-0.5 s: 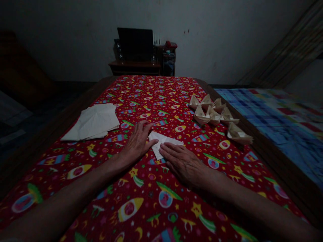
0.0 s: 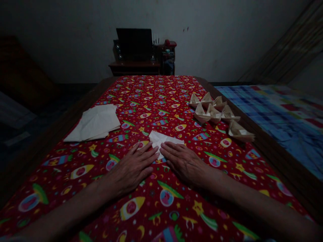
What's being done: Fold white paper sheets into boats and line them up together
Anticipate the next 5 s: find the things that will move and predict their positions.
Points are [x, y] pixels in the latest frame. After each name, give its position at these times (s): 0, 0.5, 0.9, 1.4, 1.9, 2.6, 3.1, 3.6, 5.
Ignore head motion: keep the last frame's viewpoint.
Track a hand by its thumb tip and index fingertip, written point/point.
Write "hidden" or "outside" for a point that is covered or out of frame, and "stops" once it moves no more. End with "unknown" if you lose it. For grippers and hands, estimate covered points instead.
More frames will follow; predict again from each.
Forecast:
left hand: [152, 170]/[162, 156] [151, 160]/[158, 144] [154, 156]/[160, 144] [161, 143]/[163, 134] [159, 142]/[163, 132] [161, 142]/[162, 139] [156, 138]/[156, 140] [162, 140]/[160, 142] [155, 160]/[165, 146]
right hand: [169, 162]/[160, 151] [170, 162]/[160, 151] [169, 164]/[161, 151] [175, 149]/[177, 137] [176, 149]/[178, 144] [176, 147]/[178, 145] [181, 145]/[182, 148] [179, 145]/[181, 149] [179, 159]/[173, 159]

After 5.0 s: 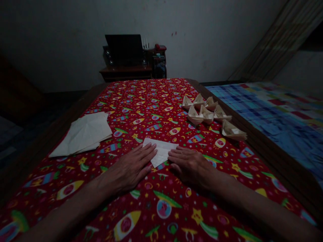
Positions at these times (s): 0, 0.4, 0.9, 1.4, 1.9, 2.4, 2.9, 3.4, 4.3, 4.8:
folded white paper: [160, 151] [160, 151] [159, 152] [163, 148] [162, 152] [161, 148] [162, 148] [159, 147] [158, 149] [154, 143]
left hand: [149, 168]/[159, 152] [152, 150]/[153, 149] [154, 150]/[152, 143] [153, 143]/[153, 145] [152, 160]/[152, 162] [150, 151]/[145, 158] [153, 156]/[160, 147] [165, 174]/[168, 155] [153, 158]/[157, 149] [155, 150]/[148, 136]
right hand: [173, 165]/[168, 165] [169, 159]/[172, 162] [170, 153]/[172, 151] [176, 146]/[177, 149] [175, 157]/[175, 157] [174, 149]/[178, 153] [174, 149]/[180, 153] [175, 156]/[167, 150] [166, 154]/[167, 154] [165, 149]/[167, 152]

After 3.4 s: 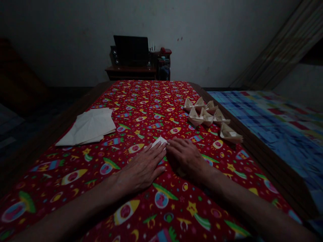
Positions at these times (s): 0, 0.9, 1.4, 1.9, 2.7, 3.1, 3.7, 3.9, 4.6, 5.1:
folded white paper: [160, 144] [159, 145] [156, 140] [154, 143] [159, 153] stops
left hand: [164, 169]/[168, 152] [154, 153]/[158, 145] [157, 146]/[150, 133] [153, 152]/[153, 154] [151, 154]/[159, 148] [151, 157]/[158, 151] [154, 159]/[156, 157] [153, 155]/[152, 158] [150, 150]/[146, 153] [152, 151]/[153, 148]
right hand: [174, 153]/[168, 147] [166, 151]/[167, 151] [166, 145]/[168, 149] [161, 151]/[164, 147] [168, 155]/[165, 151] [166, 161]/[161, 155] [167, 157]/[168, 158] [167, 154]/[168, 156] [166, 148]/[170, 151] [167, 148]/[171, 152]

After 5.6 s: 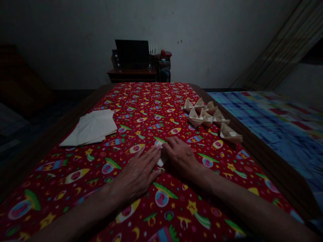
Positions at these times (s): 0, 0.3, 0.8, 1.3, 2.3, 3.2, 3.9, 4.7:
folded white paper: [161, 153] [160, 154] [161, 154] [158, 153] [161, 149] [156, 157] [155, 158] [155, 152]
left hand: [161, 172]/[164, 154] [155, 169]/[160, 153] [159, 168]/[165, 152] [148, 150]/[148, 152] [161, 148]/[158, 138] [151, 167]/[153, 169] [150, 172]/[151, 159] [147, 153]/[144, 159]
right hand: [166, 154]/[164, 151] [172, 162]/[163, 155] [170, 160]/[161, 154] [165, 158]/[167, 159] [167, 142]/[168, 149] [166, 157]/[163, 158] [166, 168]/[161, 164] [164, 154]/[167, 157]

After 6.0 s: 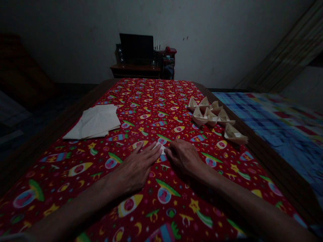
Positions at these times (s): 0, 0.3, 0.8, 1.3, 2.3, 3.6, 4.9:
folded white paper: [161, 150] [160, 149] [155, 150] [156, 149] [156, 148] [159, 151] [160, 157]
left hand: [150, 166]/[165, 152] [156, 169]/[163, 153] [145, 168]/[151, 154] [155, 151]/[150, 151] [158, 149]/[161, 144] [154, 151]/[161, 142] [155, 156]/[163, 152]
right hand: [168, 150]/[171, 152] [168, 161]/[158, 153] [167, 163]/[157, 157] [162, 155]/[164, 155] [164, 150]/[159, 149] [167, 148]/[166, 149] [167, 157]/[163, 153]

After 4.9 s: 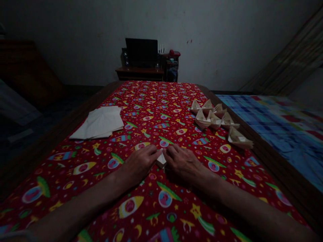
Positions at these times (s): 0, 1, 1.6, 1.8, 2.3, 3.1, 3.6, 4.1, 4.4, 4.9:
folded white paper: [161, 159] [161, 159] [162, 159] [161, 158] [162, 150] [160, 149] [159, 151] stops
left hand: [157, 158]/[164, 154] [155, 155]/[151, 158] [159, 155]/[152, 156] [156, 156]/[151, 155] [155, 150]/[152, 154] [156, 152]/[154, 153] [156, 154]/[155, 158] [153, 150]/[148, 152] [155, 149]/[149, 151] [151, 145]/[151, 148]
right hand: [168, 159]/[165, 155] [169, 157]/[172, 159] [166, 156]/[173, 161] [169, 157]/[174, 161] [167, 156]/[168, 159] [169, 150]/[168, 151] [167, 155]/[166, 155] [164, 150]/[168, 151] [161, 151]/[167, 151] [166, 153]/[167, 153]

